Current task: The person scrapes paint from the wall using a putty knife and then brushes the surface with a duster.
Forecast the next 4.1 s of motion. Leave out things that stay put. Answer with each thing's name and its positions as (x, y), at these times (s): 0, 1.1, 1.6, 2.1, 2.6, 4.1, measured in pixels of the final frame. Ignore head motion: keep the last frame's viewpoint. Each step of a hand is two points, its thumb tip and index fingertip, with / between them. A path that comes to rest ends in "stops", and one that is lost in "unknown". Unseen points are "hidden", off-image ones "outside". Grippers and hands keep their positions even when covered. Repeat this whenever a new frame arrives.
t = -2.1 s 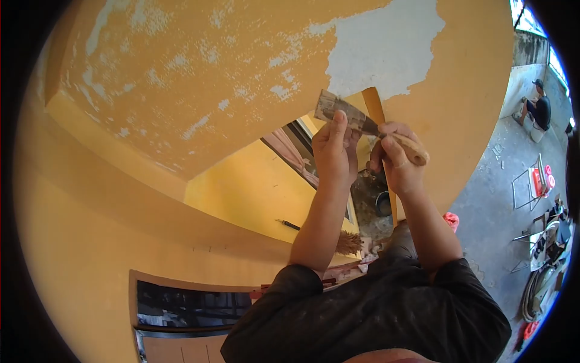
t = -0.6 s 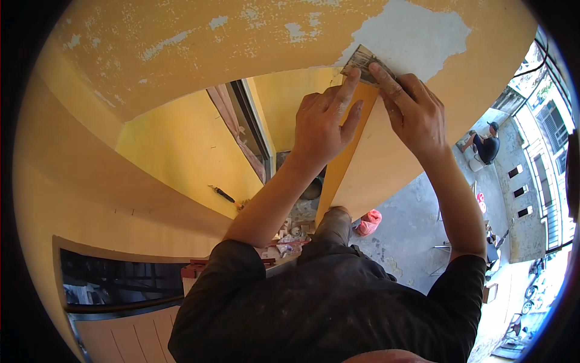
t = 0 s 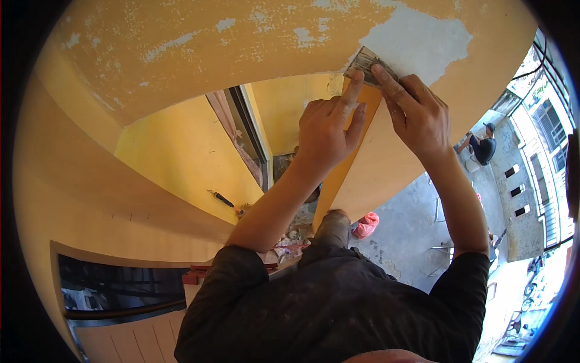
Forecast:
putty knife with wooden handle: (382, 77) (381, 75) (372, 71) (377, 68) (368, 70) (386, 112)
left hand: (357, 106)/(353, 70) (359, 108)/(353, 70) (363, 107)/(352, 68) (364, 104)/(355, 64) (368, 108)/(351, 66) (351, 73)/(352, 91)
right hand: (388, 96)/(374, 66) (389, 94)/(374, 66) (379, 93)/(364, 65) (387, 91)/(375, 66) (385, 87)/(376, 59) (401, 140)/(402, 120)

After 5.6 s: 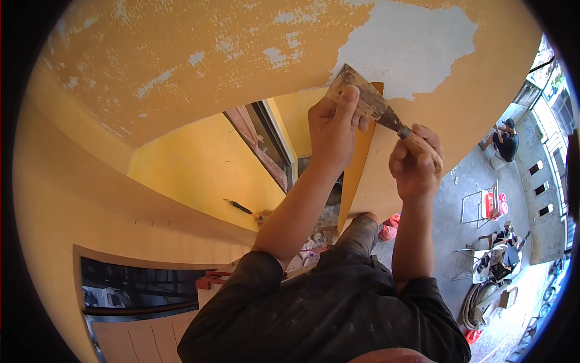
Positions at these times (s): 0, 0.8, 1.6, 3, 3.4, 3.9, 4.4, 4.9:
putty knife with wooden handle: (385, 116) (381, 114) (382, 119) (382, 154) (367, 110) (368, 99) (358, 93) (359, 94)
left hand: (343, 89)/(357, 108) (342, 80)/(349, 112) (345, 92)/(353, 107) (367, 123)/(374, 128) (330, 110)/(341, 113) (343, 106)/(350, 105) (336, 101)/(344, 102) (338, 101)/(346, 105)
right hand: (425, 156)/(415, 126) (415, 138)/(407, 120) (407, 137)/(402, 123) (395, 167)/(375, 137) (395, 137)/(357, 113) (378, 115)/(347, 90) (368, 111)/(341, 85) (363, 113)/(339, 85)

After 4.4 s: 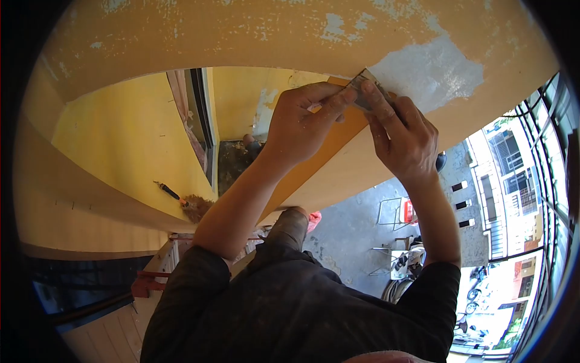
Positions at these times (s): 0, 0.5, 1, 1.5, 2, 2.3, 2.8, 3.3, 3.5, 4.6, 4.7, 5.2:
putty knife with wooden handle: (374, 97) (376, 99) (374, 99) (375, 98) (371, 100) (369, 97) (367, 94) (375, 97) (377, 96) (368, 94) stops
left hand: (351, 97)/(351, 99) (352, 99)/(351, 104) (355, 99)/(353, 100) (355, 100)/(354, 104) (352, 101)/(350, 105) (348, 99)/(348, 102) (345, 91)/(345, 99) (360, 88)/(353, 96) (359, 83)/(352, 100) (351, 72)/(345, 92) (339, 72)/(338, 73) (347, 79)/(344, 96)
right hand: (372, 116)/(367, 84) (369, 117)/(366, 84) (371, 116)/(371, 84) (371, 117)/(368, 85) (368, 122)/(366, 87) (365, 120)/(364, 85) (362, 116)/(365, 79) (367, 117)/(376, 82) (366, 117)/(379, 79) (355, 118)/(380, 81) (356, 117)/(379, 78) (355, 112)/(378, 75)

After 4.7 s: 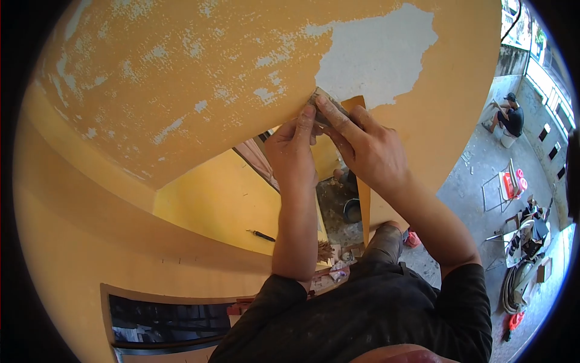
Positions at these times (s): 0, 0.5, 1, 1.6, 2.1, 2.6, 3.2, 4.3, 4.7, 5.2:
putty knife with wooden handle: (330, 111) (331, 110) (326, 107) (332, 111) (329, 108) (315, 102) (329, 110) (331, 97) stops
left hand: (304, 109)/(311, 107) (310, 111)/(322, 122) (313, 108)/(326, 113) (326, 120)/(336, 128) (324, 117)/(333, 129) (308, 110)/(323, 117) (322, 120)/(335, 128) (324, 104)/(340, 108) (318, 104)/(331, 98) (323, 104)/(334, 100)
right hand: (334, 134)/(322, 99) (332, 131)/(320, 97) (327, 125)/(314, 94) (339, 130)/(326, 100) (334, 127)/(319, 97) (324, 121)/(307, 93) (334, 129)/(318, 102) (339, 119)/(321, 87) (340, 117)/(322, 83) (342, 122)/(331, 85)

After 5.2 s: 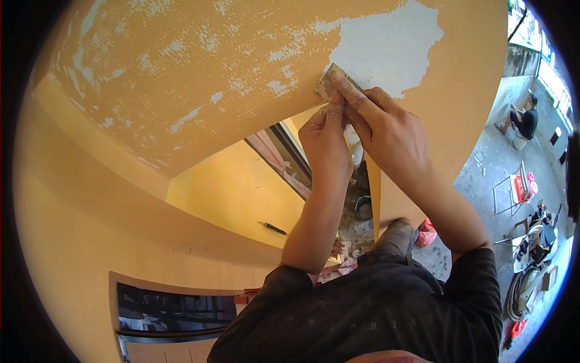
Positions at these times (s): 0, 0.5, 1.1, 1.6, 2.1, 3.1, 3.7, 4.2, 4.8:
putty knife with wooden handle: (344, 90) (330, 89) (377, 219) (377, 239) (369, 225) (382, 137) (373, 122) (369, 115) (388, 119)
left hand: (333, 97)/(344, 94) (320, 89)/(328, 78) (326, 236)/(310, 235) (347, 271)/(342, 270) (342, 244)/(336, 240) (331, 115)/(335, 134) (324, 116)/(336, 119) (324, 116)/(334, 121) (335, 107)/(347, 109)
right hand: (351, 114)/(340, 78) (351, 110)/(331, 71) (378, 229)/(374, 211) (376, 245)/(372, 227) (370, 231)/(366, 215) (405, 162)/(402, 134) (400, 145)/(395, 121) (397, 133)/(388, 110) (391, 122)/(386, 97)

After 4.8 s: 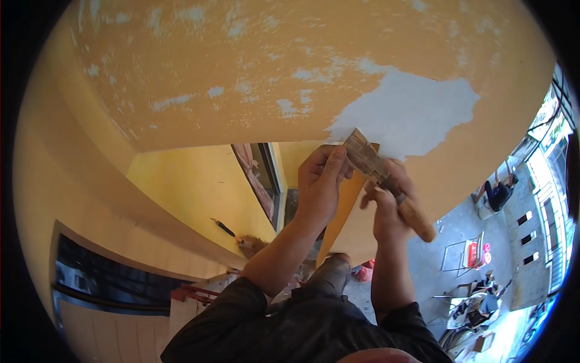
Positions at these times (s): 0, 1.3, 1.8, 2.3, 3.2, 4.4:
putty knife with wooden handle: (385, 181) (374, 174) (375, 174) (377, 177) stops
left hand: (337, 148)/(348, 154) (323, 143)/(330, 145) (323, 144)/(333, 147) (331, 149)/(340, 152) (332, 151)/(341, 152) (330, 149)/(339, 148)
right hand: (389, 188)/(392, 158) (357, 162)/(355, 145) (361, 158)/(357, 142) (365, 161)/(361, 146) (365, 160)/(359, 144) (368, 161)/(364, 146)

